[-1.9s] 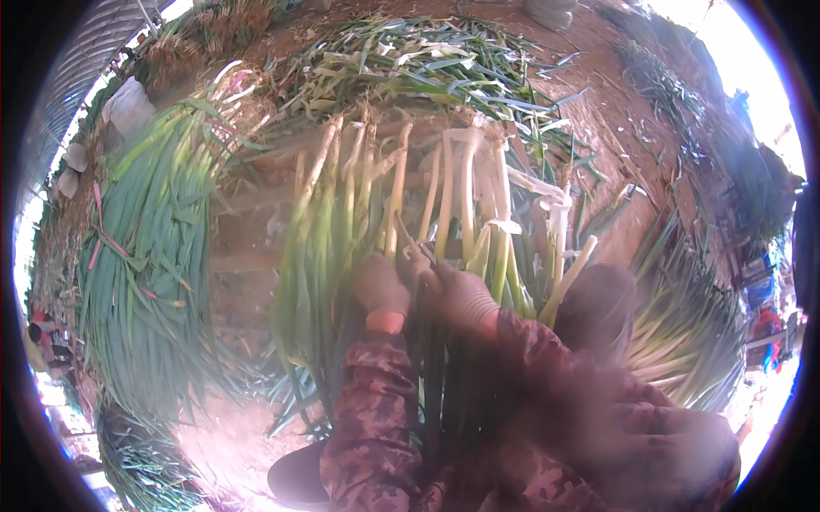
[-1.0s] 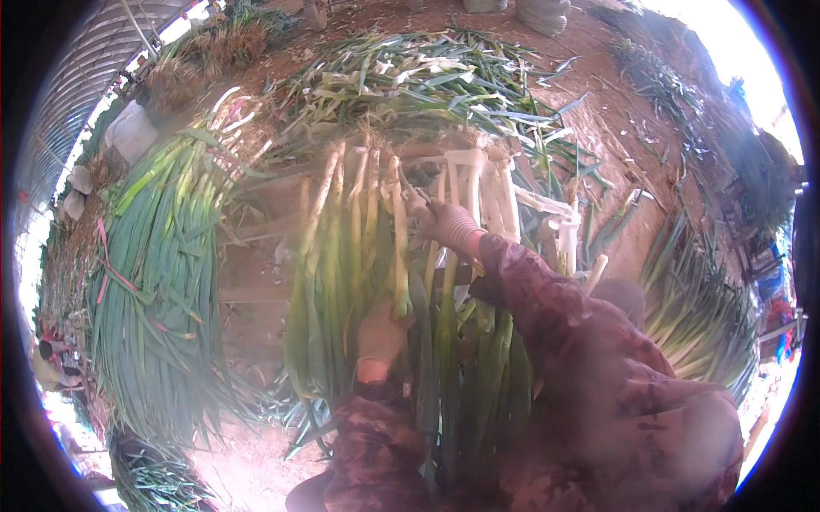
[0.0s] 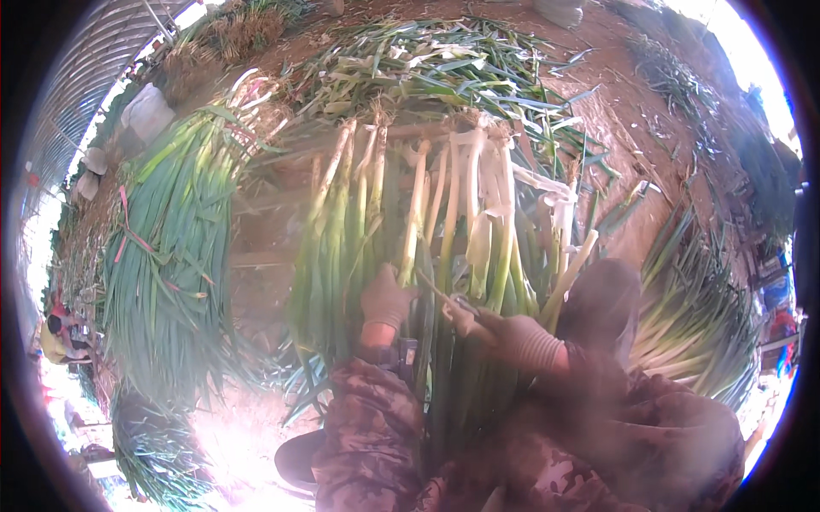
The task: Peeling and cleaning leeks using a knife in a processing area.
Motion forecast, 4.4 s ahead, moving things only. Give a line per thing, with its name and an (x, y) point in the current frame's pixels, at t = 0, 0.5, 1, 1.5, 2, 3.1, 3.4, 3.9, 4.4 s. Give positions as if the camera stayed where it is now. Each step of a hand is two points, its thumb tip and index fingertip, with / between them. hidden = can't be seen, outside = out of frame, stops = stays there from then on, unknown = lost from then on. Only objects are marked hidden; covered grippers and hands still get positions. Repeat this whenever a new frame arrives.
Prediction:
knife-like metal peeling tool: (448, 302) (447, 316) (439, 262) (435, 201) (423, 195) (414, 238) (404, 269) (431, 265) (412, 271)
leek with a thick pale stalk: (409, 256) (409, 266) (408, 256) (413, 252) (415, 253) (460, 231) (438, 228) stops
leek with a straight white stalk: (375, 211) (375, 211) (375, 211) (375, 211) (375, 211) (375, 211) (375, 211) (375, 232) (369, 273)
left hand: (420, 289)/(396, 275) (418, 293)/(395, 278) (420, 287)/(403, 275) (423, 291)/(412, 280) (424, 294)/(416, 288) (464, 294)/(458, 279) (383, 269)/(369, 262) (390, 259)/(377, 257) (393, 305)/(379, 299)
right hand: (479, 345)/(479, 318) (476, 364)/(479, 329) (460, 312)/(464, 282) (444, 241)/(451, 212) (436, 227)/(438, 206) (436, 268)/(434, 243) (426, 309)/(429, 271) (452, 317)/(458, 286) (435, 318)/(442, 285)

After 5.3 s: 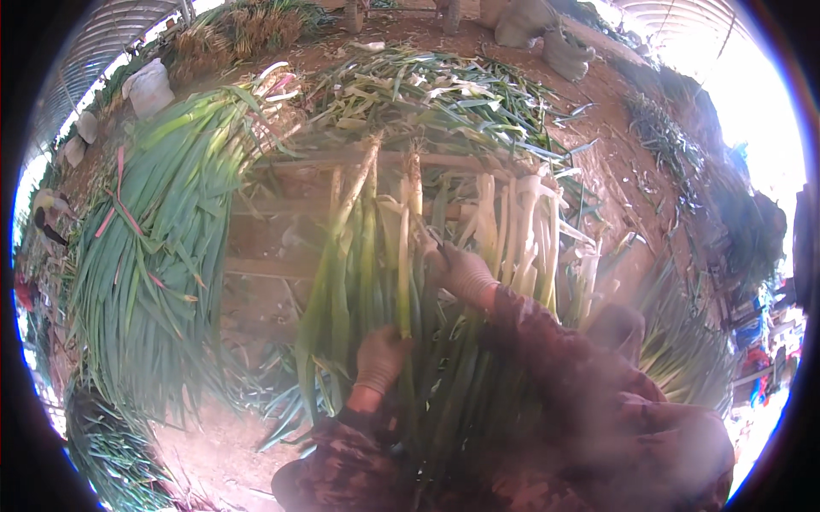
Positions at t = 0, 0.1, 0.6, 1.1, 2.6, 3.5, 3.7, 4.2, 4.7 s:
knife-like metal peeling tool: (427, 239) (429, 232) (427, 236) (466, 297) (462, 359) (450, 309) (451, 280) (445, 239) (455, 254)
leek with a straight white stalk: (404, 301) (406, 300) (416, 302) (487, 295) (488, 305) stops
leek with a slender stalk: (416, 211) (416, 211) (416, 211) (416, 211) (430, 302) (440, 284) (452, 304) (449, 295) (458, 290)
leek with a yellowish stalk: hidden hidden hidden hidden (401, 275) (424, 286) (429, 288) (428, 281) (435, 292)
left hand: (410, 340)/(400, 337) (412, 340)/(401, 337) (429, 348)/(412, 335) (485, 382)/(478, 370) (413, 317)/(398, 305) (443, 325)/(424, 310) (442, 325)/(426, 311) stops
right hand: (432, 267)/(443, 250) (430, 254)/(442, 241) (434, 270)/(443, 245) (487, 351)/(489, 304) (478, 409)/(477, 365) (465, 345)/(472, 317) (463, 311)/(469, 287) (448, 255)/(459, 249) (466, 289)/(470, 264)

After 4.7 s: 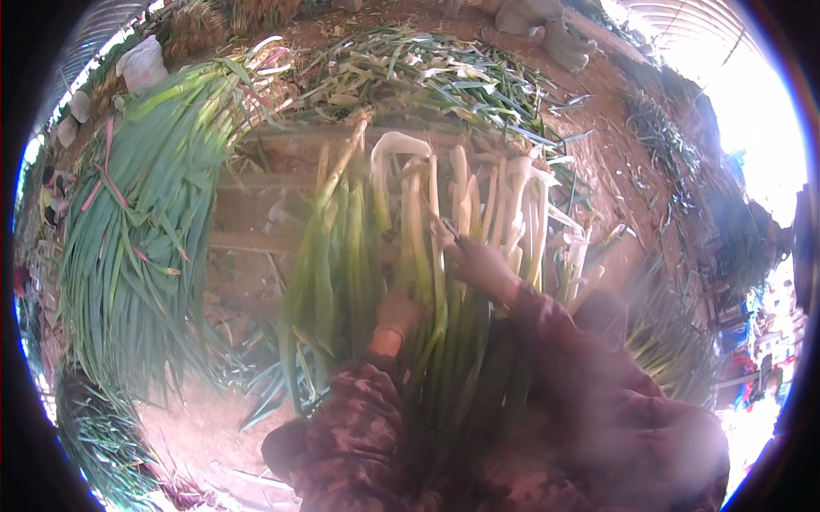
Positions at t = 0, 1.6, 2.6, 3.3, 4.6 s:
knife-like metal peeling tool: (443, 232) (436, 227) (423, 274) (433, 310) (399, 246)
leek with a yellowish stalk: (422, 269) (425, 270) (435, 256) stops
leek with long green leaves: hidden (359, 235) (353, 217) (377, 269) (386, 280)
left hand: (431, 305)/(418, 287) (415, 286)/(406, 275) (363, 248)/(354, 238) (397, 314)/(376, 294) (397, 327)/(389, 310)
right hand: (453, 267)/(459, 243) (450, 259)/(453, 240) (445, 313)/(444, 280) (458, 349)/(456, 314) (416, 275)/(419, 248)

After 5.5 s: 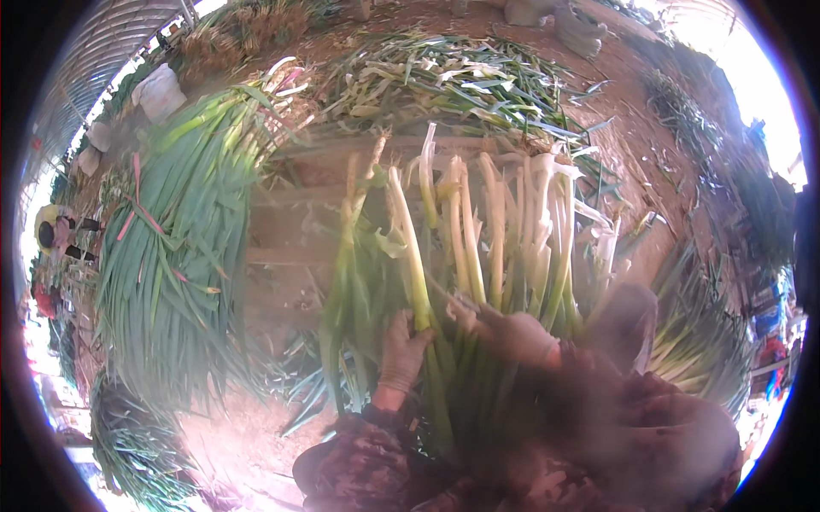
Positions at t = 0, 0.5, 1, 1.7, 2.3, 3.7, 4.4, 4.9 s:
knife-like metal peeling tool: (457, 305) (499, 230) (498, 281) (479, 346) (452, 325) (431, 240) (471, 359) (448, 319)
leek with long green leaves: (418, 282) (440, 277) (411, 264) (434, 284) (437, 276) stops
leek with a thin tan stalk: hidden hidden hidden (415, 287) (412, 288) (402, 267) (405, 291) (405, 286)
left hand: (433, 331)/(423, 314) (430, 300)/(421, 280) (373, 206)/(366, 197) (442, 361)/(415, 346) (457, 352)/(430, 346) (442, 367)/(424, 341) (431, 355)/(416, 334) (445, 348)/(417, 333)
right hand: (484, 339)/(476, 311) (512, 278)/(511, 245) (509, 321)/(510, 289) (507, 390)/(506, 348) (476, 360)/(481, 321) (445, 270)/(449, 252) (504, 397)/(500, 354) (473, 350)/(474, 316)

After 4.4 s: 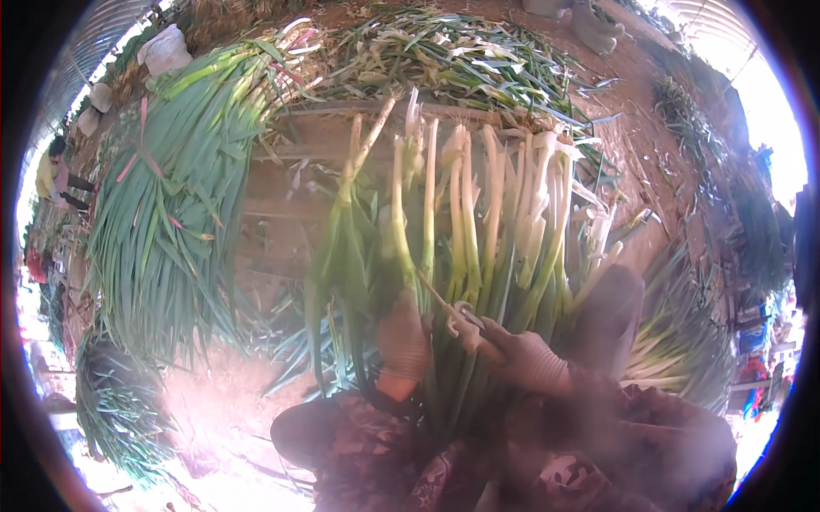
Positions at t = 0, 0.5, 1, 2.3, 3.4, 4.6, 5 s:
knife-like metal peeling tool: (460, 321) (439, 280) (426, 216) (435, 270) (429, 303) (417, 205) (411, 179)
leek with a thin tan stalk: (401, 243) (401, 237) (403, 225) (408, 243) stops
leek with a long curved stalk: (347, 186) (347, 186) (347, 186) (396, 226) (377, 239) stops
left hand: (420, 316)/(406, 293) (435, 310)/(407, 292) (431, 319)/(410, 297) (386, 291)/(378, 280) (395, 287)/(382, 278) (402, 289)/(390, 284) (402, 290)/(389, 286)
right hand: (490, 363)/(489, 320) (463, 313)/(465, 280) (444, 253)/(446, 225) (457, 314)/(458, 268) (454, 339)/(453, 298) (435, 244)/(437, 216) (421, 209)/(424, 187)

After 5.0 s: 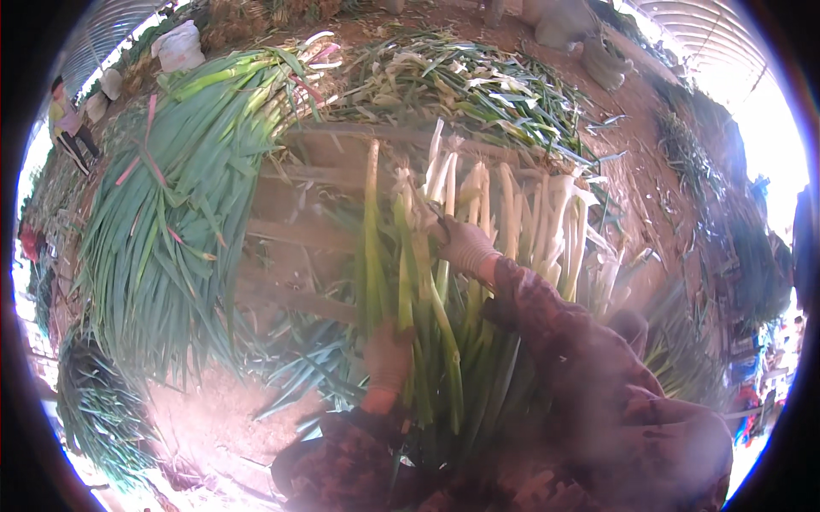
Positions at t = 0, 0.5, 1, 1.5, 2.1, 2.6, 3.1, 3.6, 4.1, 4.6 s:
knife-like metal peeling tool: (428, 215) (466, 286) (420, 290) (425, 321) (435, 297) (418, 312) (391, 277) (374, 250) (381, 236) (377, 207)
leek with a broad green neck: (372, 228) (372, 228) (364, 228) (376, 242) (361, 243) (362, 244) (357, 243) (349, 239) (355, 239) (365, 241)
left hand: (412, 329)/(398, 323) (411, 319)/(398, 308) (377, 281)/(369, 277) (396, 304)/(376, 295) (382, 289)/(376, 289) (376, 300)/(380, 295) (379, 304)/(380, 300) (366, 300)/(372, 299) (369, 308)/(374, 310) (367, 301)/(383, 302)
right hand: (436, 247)/(440, 224) (480, 319)/(478, 280) (448, 332)/(446, 293) (460, 360)/(452, 321) (457, 346)/(456, 306) (448, 351)/(442, 323) (416, 309)/(419, 283) (392, 275)/(396, 250) (394, 269)/(401, 237) (387, 242)/(395, 212)

